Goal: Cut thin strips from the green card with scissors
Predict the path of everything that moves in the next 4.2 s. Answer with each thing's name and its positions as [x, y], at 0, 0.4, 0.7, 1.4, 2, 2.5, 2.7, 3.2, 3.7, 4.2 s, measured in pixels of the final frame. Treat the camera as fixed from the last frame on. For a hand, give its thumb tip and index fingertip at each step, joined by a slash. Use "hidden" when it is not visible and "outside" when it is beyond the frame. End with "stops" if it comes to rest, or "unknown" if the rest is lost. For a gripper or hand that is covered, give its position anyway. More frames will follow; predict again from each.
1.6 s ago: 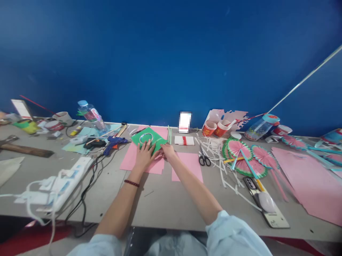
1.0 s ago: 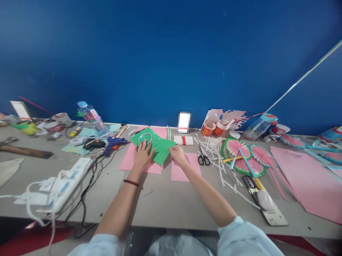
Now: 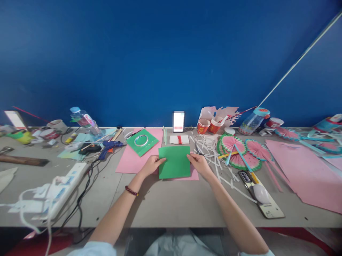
green card sheet: [175, 162] [166, 150] [164, 148] [159, 144] [157, 143] [158, 143] stops
black-handled scissors: [196, 149] [198, 153] [198, 153] [200, 146] [187, 158] [184, 160] stops
left hand: [166, 159]/[167, 162] [157, 152]/[157, 153] [155, 150]/[155, 151] [151, 147]/[151, 150] [149, 147]/[148, 149] [150, 147]/[149, 149] stops
right hand: [188, 155]/[191, 164] [201, 154]/[202, 155] [198, 157]/[202, 158] [202, 147]/[199, 149] [184, 163]/[186, 161] [182, 166]/[184, 164] stops

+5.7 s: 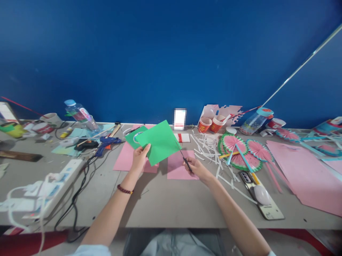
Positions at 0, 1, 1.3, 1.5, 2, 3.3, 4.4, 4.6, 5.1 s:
green card sheet: [159, 142] [159, 142] [159, 142] [159, 143] [159, 143] [160, 144] [164, 147] stops
left hand: [151, 145]/[151, 146] [151, 145]/[150, 147] [151, 145]/[150, 147] [151, 145]/[150, 147] [151, 145]/[150, 147] [153, 147]/[152, 149] [157, 149]/[156, 150] stops

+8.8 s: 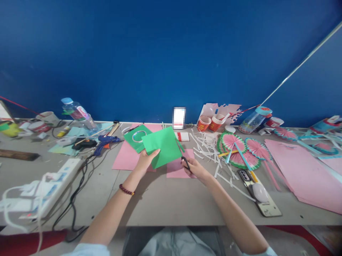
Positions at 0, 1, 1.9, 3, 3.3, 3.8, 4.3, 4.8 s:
green card sheet: [162, 147] [165, 151] [165, 151] [165, 151] [165, 151] [166, 152] stops
left hand: [160, 150]/[157, 145] [163, 154]/[162, 150] [163, 153]/[162, 149] [163, 153]/[163, 150] [163, 153]/[163, 150] [164, 155]/[164, 152] stops

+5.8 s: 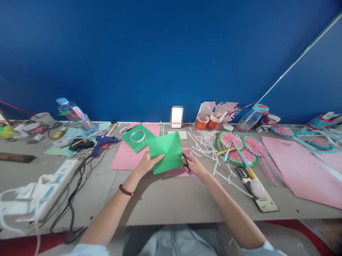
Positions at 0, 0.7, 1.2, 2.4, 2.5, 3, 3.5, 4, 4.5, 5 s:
green card sheet: [166, 153] [167, 153] [167, 153] [167, 154] [167, 154] [160, 149] [156, 147] [155, 146] [155, 145] [161, 152]
black-handled scissors: [184, 155] [185, 154] [185, 154] [187, 152] [190, 149] [179, 134] [174, 130] [183, 144] [186, 124] [174, 133]
thin green card strip: hidden hidden hidden [186, 136] [190, 134] [178, 123] [169, 126] [171, 138] [184, 116] [168, 128]
left hand: [163, 156]/[163, 153] [164, 157]/[164, 153] [164, 157]/[164, 153] [164, 157]/[164, 153] [163, 156]/[163, 152] [158, 150]/[156, 146] [155, 149]/[153, 145] [154, 147]/[152, 145] [153, 147]/[150, 144] [158, 150]/[158, 148]
right hand: [181, 156]/[182, 160] [181, 155]/[183, 160] [181, 155]/[183, 160] [185, 152]/[186, 158] [188, 149]/[187, 156] [176, 132]/[179, 140] [176, 126]/[175, 135] [185, 141]/[188, 151] [189, 118]/[184, 130] [178, 128]/[175, 139]

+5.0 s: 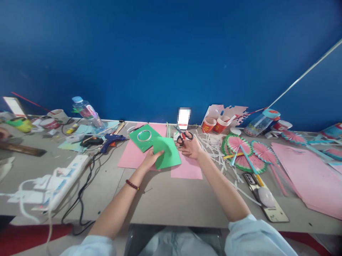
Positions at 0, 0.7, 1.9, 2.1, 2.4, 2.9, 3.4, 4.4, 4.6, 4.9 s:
green card sheet: [167, 153] [163, 147] [160, 140] [159, 140] [159, 140] [163, 142] stops
black-handled scissors: [182, 134] [177, 142] [189, 159] [189, 159] [188, 160] stops
left hand: [165, 151]/[164, 149] [165, 147]/[164, 145] [156, 144]/[155, 141] [154, 144]/[154, 140] [155, 145]/[155, 140] [159, 146]/[158, 142] stops
right hand: [185, 130]/[182, 141] [179, 135]/[177, 148] [187, 162]/[187, 166] [187, 163]/[187, 167] unknown

